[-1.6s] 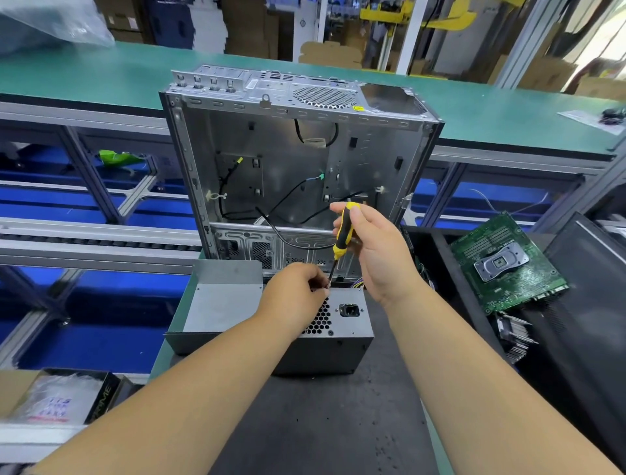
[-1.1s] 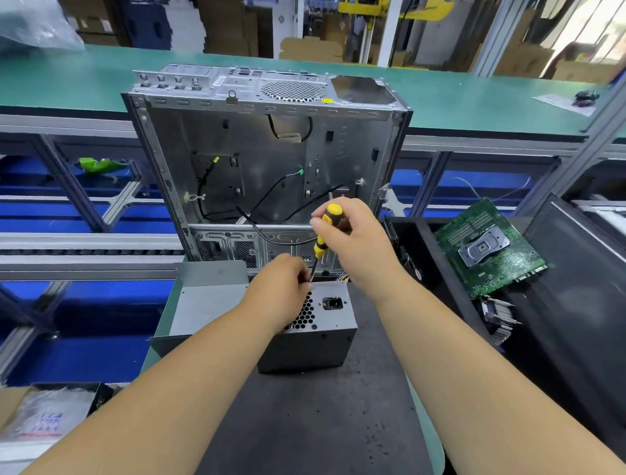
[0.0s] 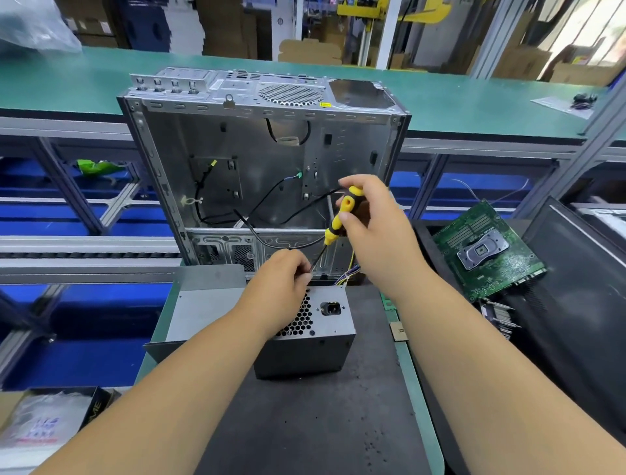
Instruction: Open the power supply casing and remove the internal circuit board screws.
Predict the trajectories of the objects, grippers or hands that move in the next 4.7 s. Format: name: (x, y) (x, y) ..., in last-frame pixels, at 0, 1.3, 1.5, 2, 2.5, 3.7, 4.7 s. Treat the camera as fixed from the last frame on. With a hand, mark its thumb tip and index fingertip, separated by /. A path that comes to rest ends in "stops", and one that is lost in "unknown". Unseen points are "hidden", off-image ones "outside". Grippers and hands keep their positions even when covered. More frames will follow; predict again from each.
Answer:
yellow and black screwdriver: (336, 225) (546, 287) (512, 270) (379, 284) (354, 294) (319, 306) (325, 294)
left hand: (308, 270)/(310, 274) (473, 339)/(484, 331) (443, 310)/(455, 302) (320, 347)/(319, 321) (318, 340)/(315, 333) (318, 333)/(312, 328) (321, 338)/(311, 332)
right hand: (346, 212)/(339, 185) (561, 275)/(575, 267) (526, 257)/(545, 252) (381, 270)/(385, 255) (359, 281)/(355, 261) (331, 298)/(309, 271) (312, 262)/(328, 266)

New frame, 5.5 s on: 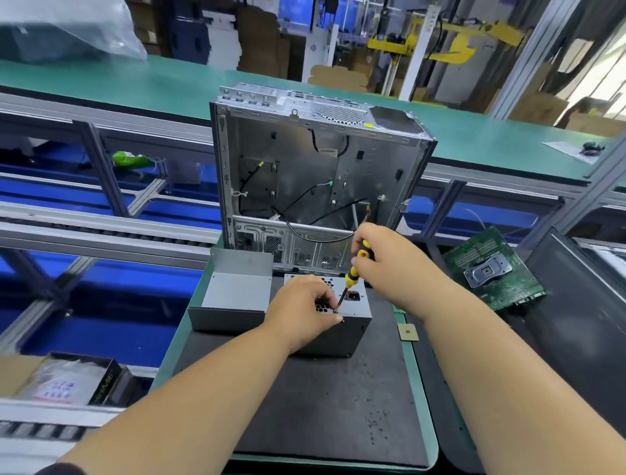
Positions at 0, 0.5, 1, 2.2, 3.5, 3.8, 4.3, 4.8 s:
yellow and black screwdriver: (354, 272) (354, 270) (356, 266) (362, 254) (356, 266) (355, 273) (364, 271) (356, 265)
left hand: (342, 317)/(335, 313) (344, 316)/(336, 309) (342, 317)/(338, 310) (345, 314)/(344, 302) (343, 314)/(337, 307) stops
right hand: (350, 254)/(354, 255) (348, 250)/(355, 252) (357, 253)/(355, 245) (356, 255)/(356, 216) (356, 256)/(345, 222) (344, 250)/(345, 228) (357, 250)/(359, 243) (359, 259)/(355, 236)

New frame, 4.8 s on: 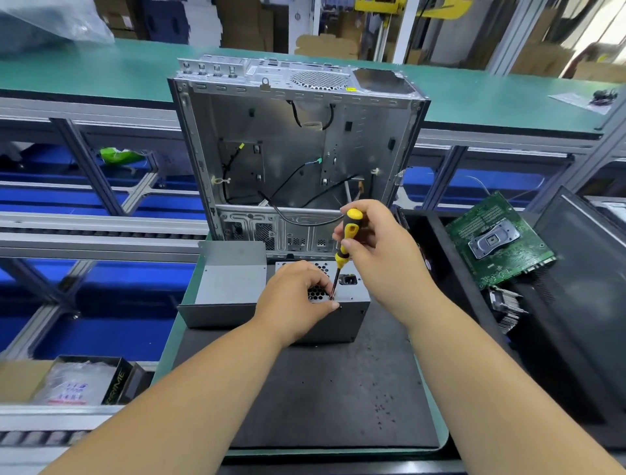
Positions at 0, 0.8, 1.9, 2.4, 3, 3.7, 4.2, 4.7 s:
yellow and black screwdriver: (344, 249) (342, 245) (344, 242) (345, 246) (404, 242) (569, 301) (560, 285) (408, 247)
left hand: (338, 303)/(331, 297) (332, 301)/(334, 296) (330, 306)/(335, 295) (331, 297)/(333, 297) (331, 263)/(338, 263) (471, 335)/(477, 338) (463, 299)/(476, 293) (290, 276)/(287, 264)
right hand: (349, 242)/(341, 217) (340, 250)/(333, 210) (327, 244)/(332, 207) (345, 249)/(335, 203) (410, 235)/(426, 226) (583, 290)/(604, 299) (572, 275)/(590, 281) (408, 241)/(419, 238)

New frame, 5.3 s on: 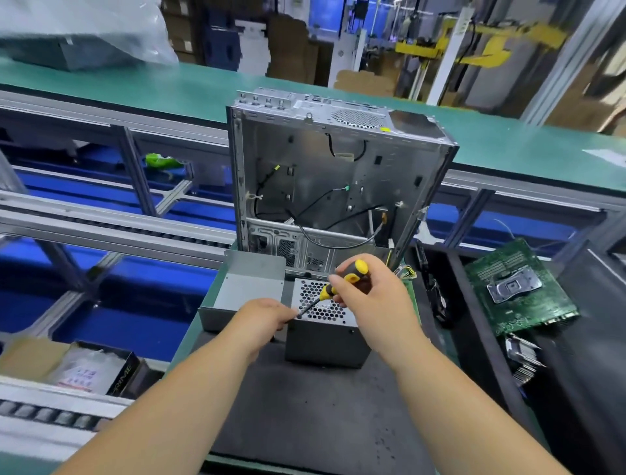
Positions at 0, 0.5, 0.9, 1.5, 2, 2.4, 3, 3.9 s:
yellow and black screwdriver: (333, 288) (320, 281) (299, 277) (301, 281) (312, 275) (302, 279) (304, 276) (306, 275)
right hand: (333, 276)/(339, 276) (320, 270)/(326, 268) (296, 270)/(301, 264) (300, 271)/(302, 265) (316, 269)/(312, 249) (297, 253)/(306, 253) (300, 251)/(313, 247) (303, 244)/(313, 249)

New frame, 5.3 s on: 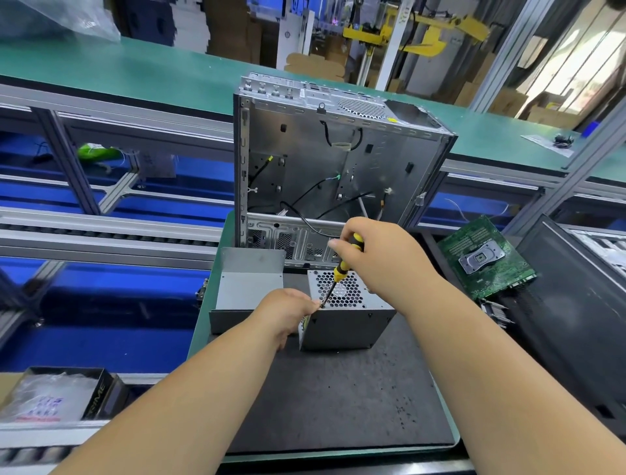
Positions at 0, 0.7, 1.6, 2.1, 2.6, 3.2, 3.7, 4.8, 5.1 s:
yellow and black screwdriver: (342, 268) (342, 269) (343, 268) (349, 268) (375, 263) (399, 261) (404, 255) (522, 284) (503, 267)
left hand: (321, 301)/(314, 304) (320, 302)/(315, 304) (319, 299)/(313, 305) (324, 309)/(324, 302) (332, 295)/(330, 296) (311, 304)/(321, 290) (318, 281)/(310, 295) (484, 318)/(497, 314) (449, 285)/(459, 280)
right hand: (331, 238)/(346, 247) (345, 249)/(347, 246) (337, 247)/(347, 245) (344, 246)/(355, 246) (379, 243)/(388, 247) (401, 240)/(410, 247) (403, 237)/(413, 244) (536, 274)/(533, 285) (516, 258)/(513, 267)

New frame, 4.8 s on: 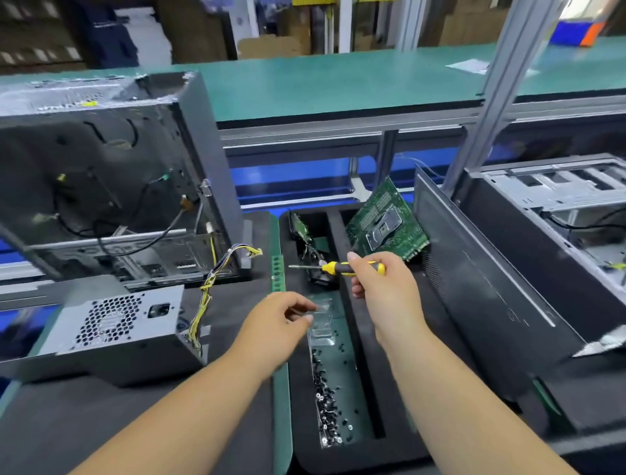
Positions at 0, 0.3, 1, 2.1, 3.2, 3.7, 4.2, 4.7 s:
yellow and black screwdriver: (338, 267) (294, 254) (89, 253) (50, 255) (60, 249) (63, 248) (49, 249) (52, 248)
power supply unit with honeycomb vent: (125, 333) (125, 333) (136, 334) (138, 332) (136, 329) (145, 330) stops
left hand: (309, 316)/(316, 310) (240, 289)/(250, 280) (105, 311)/(107, 313) (123, 300)/(122, 298) (114, 299)/(124, 297) (125, 300)/(125, 298) stops
right hand: (351, 251)/(356, 264) (307, 239)/(310, 251) (84, 234)/(98, 241) (50, 233)/(48, 240) (52, 225)/(62, 229) (61, 227)/(60, 224) (33, 225)/(53, 232) (36, 223)/(61, 230)

